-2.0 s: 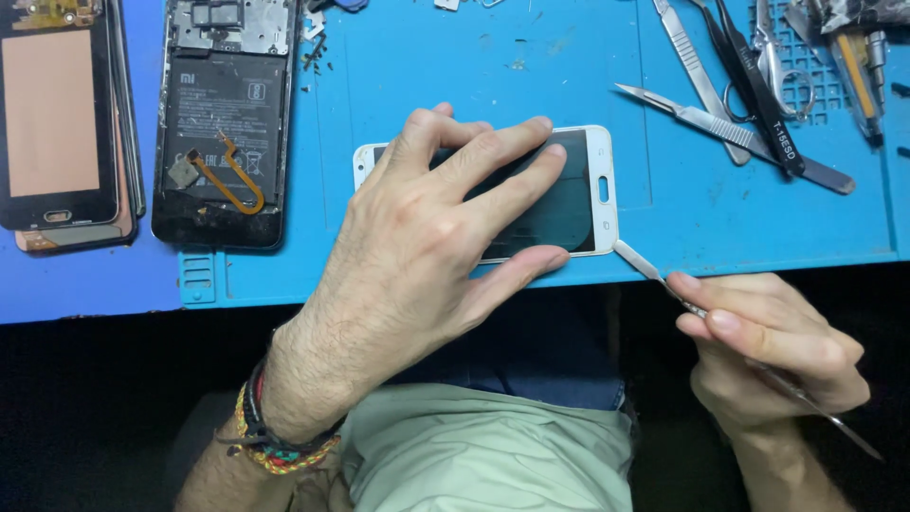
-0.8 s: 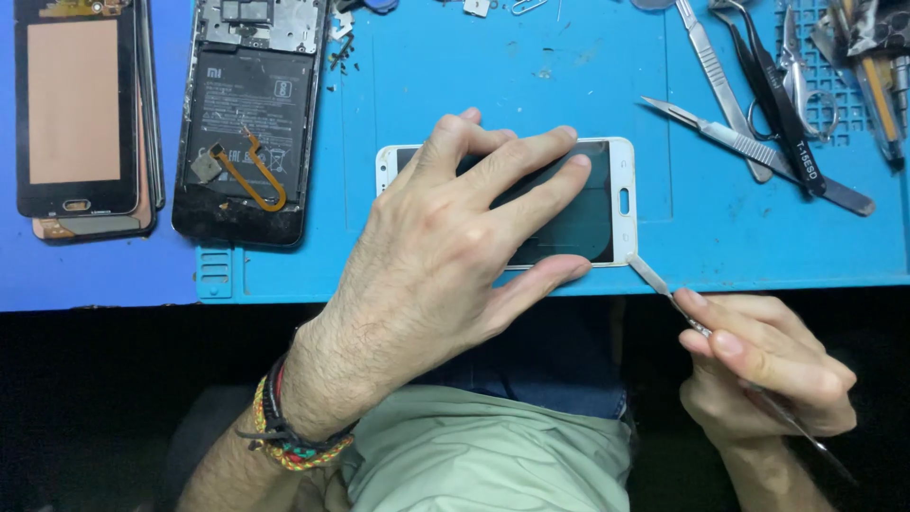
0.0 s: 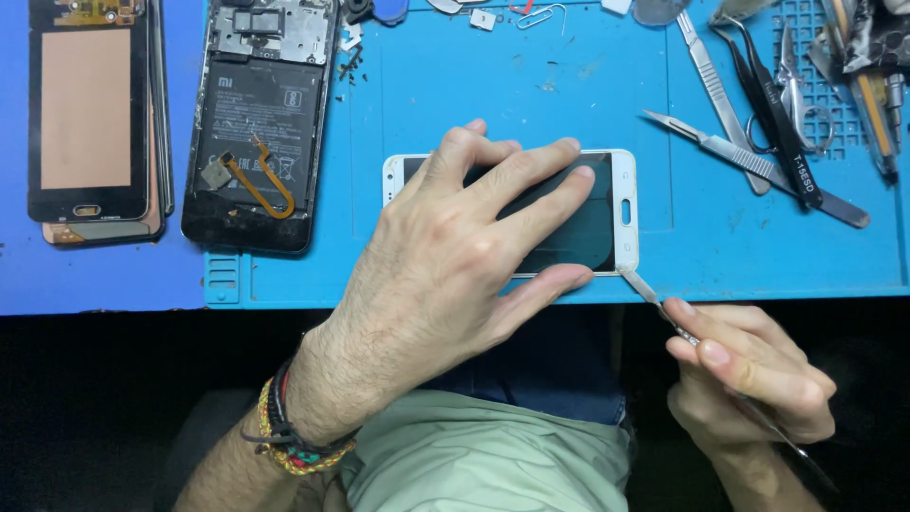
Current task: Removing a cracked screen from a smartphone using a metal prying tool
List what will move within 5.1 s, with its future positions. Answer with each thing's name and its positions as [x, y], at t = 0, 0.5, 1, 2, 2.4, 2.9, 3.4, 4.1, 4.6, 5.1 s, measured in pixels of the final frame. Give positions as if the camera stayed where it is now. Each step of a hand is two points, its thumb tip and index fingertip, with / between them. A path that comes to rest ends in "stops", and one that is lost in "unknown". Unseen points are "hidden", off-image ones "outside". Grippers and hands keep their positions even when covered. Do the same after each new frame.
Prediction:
white-framed phone screen glass: [510, 215] [509, 215] [511, 219] [499, 225] [499, 225] [506, 215] [510, 214] [590, 110] [510, 151] [469, 171]
metal prying tool: [727, 374] [722, 373] [728, 375] [717, 369] [716, 381] [707, 380] [713, 376] outside outside outside
left hand: [588, 274]/[583, 175] [588, 276]/[583, 177] [589, 278]/[583, 181] [563, 393]/[582, 401] [541, 268]/[521, 130] [557, 287]/[550, 140] [564, 281]/[557, 158] [636, 101]/outside [431, 30]/[574, 40] [369, 18]/[553, 40]
right hand: [682, 325]/[711, 351] [677, 325]/[707, 356] [693, 327]/[689, 347] [695, 392]/[705, 328] [676, 346]/[711, 360] [654, 358]/[682, 353] [661, 362]/[698, 360] outside outside outside

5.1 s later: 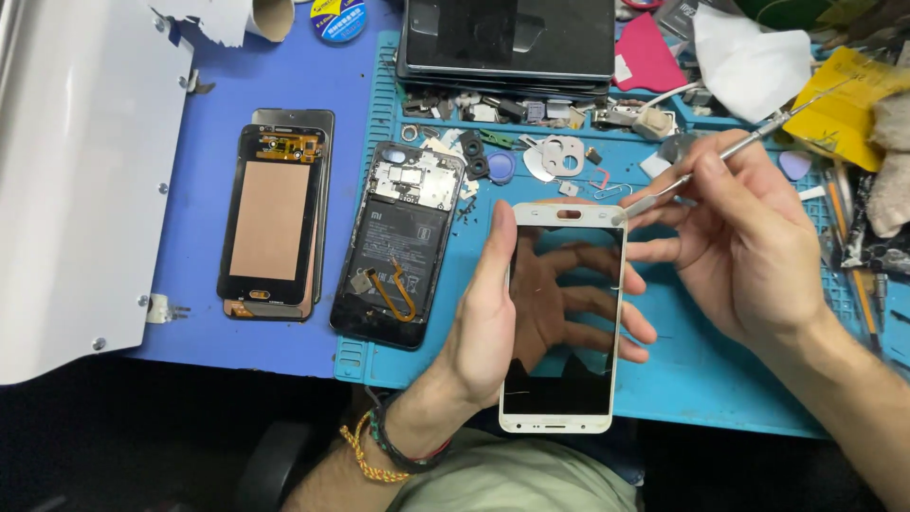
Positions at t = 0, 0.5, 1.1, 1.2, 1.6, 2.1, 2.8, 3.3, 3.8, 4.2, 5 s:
metal prying tool: [727, 154] [736, 165] [725, 166] [726, 167] [714, 166] [718, 159] [706, 168] [702, 169] [701, 163] [711, 170] [693, 167]
left hand: [503, 203]/[633, 229] [512, 204]/[647, 250] [500, 204]/[636, 269] [498, 203]/[630, 246] [495, 204]/[623, 255] [499, 202]/[625, 221] [500, 199]/[624, 212] [498, 196]/[619, 210] [503, 197]/[629, 236] [510, 197]/[626, 229] [520, 196]/[644, 239]
right hand: [707, 164]/[694, 171] [713, 175]/[708, 183] [706, 172]/[698, 184] [703, 175]/[695, 187] [689, 178]/[683, 186] [690, 167]/[683, 165] [669, 184]/[671, 183] [663, 185]/[658, 181] [687, 159]/[679, 164] [688, 171]/[676, 184] [674, 168]/[676, 170]

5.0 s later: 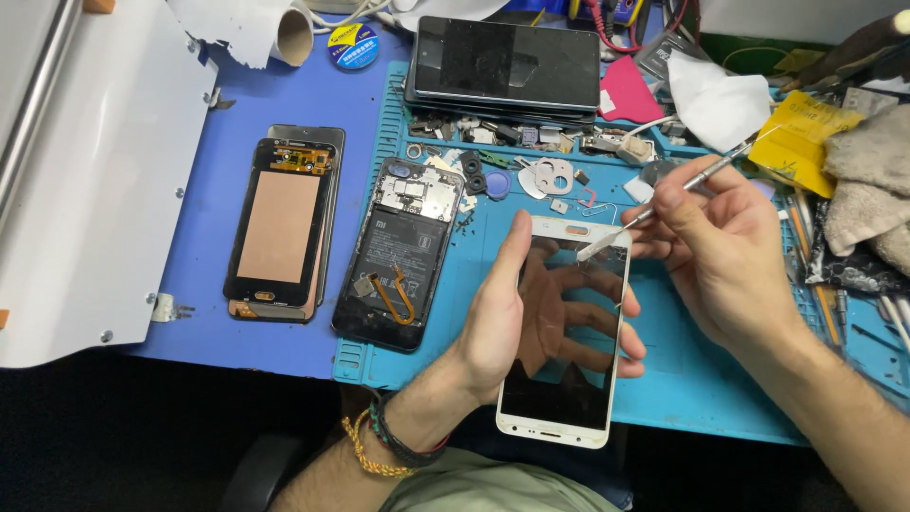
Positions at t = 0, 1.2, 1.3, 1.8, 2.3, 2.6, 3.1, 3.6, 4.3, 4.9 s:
metal prying tool: [681, 188] [678, 197] [675, 203] [675, 206] [668, 215] [675, 215] [672, 210] [669, 208] [661, 215] [655, 205]
left hand: [525, 209]/[638, 251] [523, 206]/[622, 240] [516, 204]/[619, 232] [501, 204]/[610, 237] [502, 203]/[615, 236] [510, 202]/[621, 240] [522, 202]/[634, 246] [522, 204]/[630, 268] [515, 202]/[624, 256] [513, 211]/[615, 252]
right hand: [664, 188]/[666, 190] [659, 194]/[675, 197] [660, 200]/[669, 202] [656, 208]/[670, 204] [646, 216]/[669, 213] [654, 216]/[684, 209] [654, 209]/[677, 204] [644, 208]/[672, 202] [633, 218]/[663, 211] [662, 201]/[685, 201]

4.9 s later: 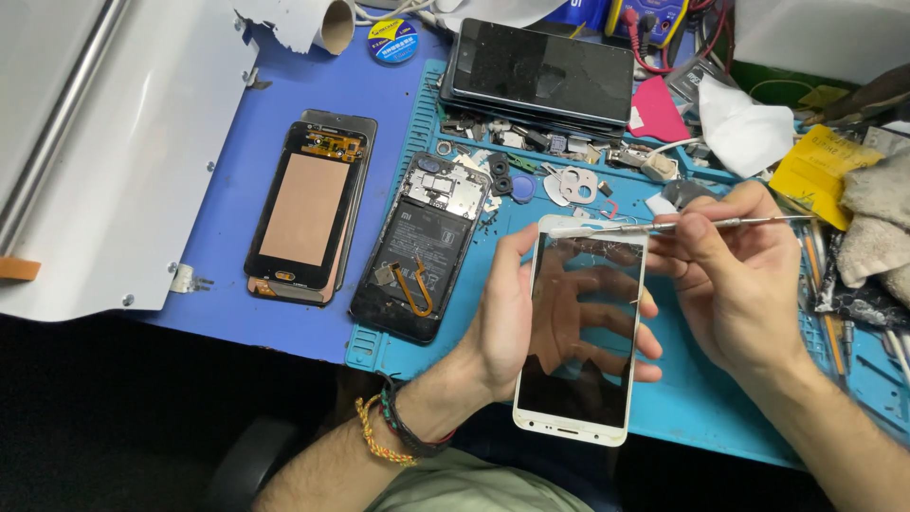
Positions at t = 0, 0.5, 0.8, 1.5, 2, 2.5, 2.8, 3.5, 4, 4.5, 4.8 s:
white-framed phone screen glass: [583, 329] [583, 332] [584, 331] [583, 336] [582, 330] [591, 312] [605, 292] [593, 287] [587, 281] stops
metal prying tool: [682, 226] [676, 227] [676, 221] [672, 225] [673, 230] [675, 220] [701, 205] [690, 218] [687, 216] [684, 217] [697, 212]
left hand: [547, 219]/[643, 267] [547, 219]/[649, 269] [550, 218]/[654, 265] [555, 223]/[654, 265] [554, 216]/[651, 285] [553, 211]/[646, 266] [568, 215]/[672, 251] [557, 215]/[655, 255] [544, 211]/[643, 237] [537, 208]/[635, 228] [540, 210]/[637, 230]
right hand: [690, 223]/[712, 225] [681, 226]/[697, 223] [690, 215]/[698, 216] [702, 214]/[698, 223] [694, 221]/[702, 229] [717, 196]/[718, 202] [749, 185]/[750, 191] [718, 198]/[719, 210] [712, 199]/[725, 206] [710, 198]/[718, 205] [734, 188]/[730, 198]

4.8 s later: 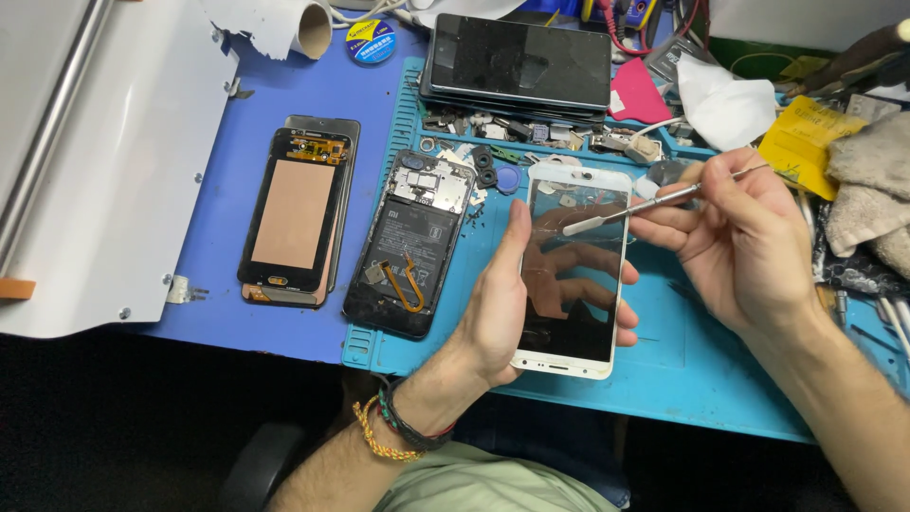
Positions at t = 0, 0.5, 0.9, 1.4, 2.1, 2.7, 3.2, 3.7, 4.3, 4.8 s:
white-framed phone screen glass: [570, 270] [564, 268] [562, 266] [555, 258] [550, 260] [561, 266] [569, 272] stops
metal prying tool: [678, 192] [694, 188] [700, 188] [693, 185] [712, 180] [734, 173] [771, 157] [775, 160] [736, 183] [724, 189]
left hand: [520, 200]/[618, 213] [511, 200]/[611, 213] [507, 202]/[606, 210] [493, 205]/[586, 196] [492, 199]/[590, 202] [507, 200]/[611, 213] [516, 205]/[622, 222] stops
right hand: [712, 166]/[709, 176] [734, 151]/[723, 177] [736, 152]/[733, 177] [730, 153]/[725, 175] [753, 141]/[742, 135] [786, 137]/[780, 138] [832, 126]/[828, 129] [832, 126]/[826, 129] [773, 144]/[756, 145] [755, 147]/[733, 151]

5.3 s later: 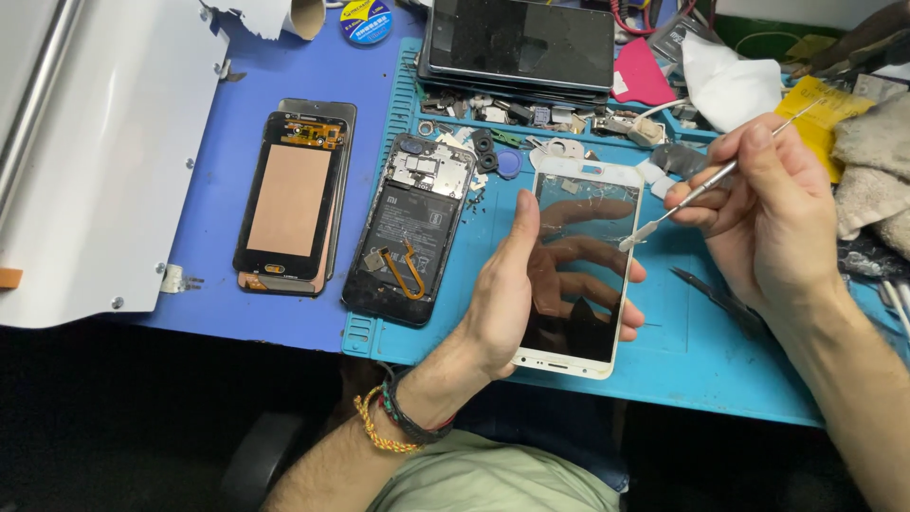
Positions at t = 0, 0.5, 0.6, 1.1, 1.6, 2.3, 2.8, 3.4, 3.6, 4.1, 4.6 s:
white-framed phone screen glass: [576, 267] [574, 263] [573, 261] [550, 242] [544, 241] [547, 239] [551, 242] [548, 242] [550, 243] stops
metal prying tool: [721, 174] [710, 182] [723, 180] [695, 170] [684, 170] [687, 169] [701, 168] [692, 175] [690, 179] stops
left hand: [526, 192]/[626, 215] [522, 190]/[622, 208] [520, 187]/[623, 206] [487, 183]/[578, 182] [483, 181]/[578, 173] [489, 179]/[580, 174] [489, 182]/[569, 155] [486, 183]/[585, 172] [486, 182]/[570, 164] [484, 183]/[568, 165] [494, 183]/[570, 163]
right hand: [754, 131]/[729, 150] [739, 141]/[715, 158] [757, 139]/[726, 159] [704, 149]/[681, 155] [679, 161]/[671, 169] [680, 165]/[674, 173] [708, 151]/[692, 162] [683, 169]/[674, 176] [685, 170]/[677, 180] [679, 172]/[670, 183] [679, 173]/[669, 187]

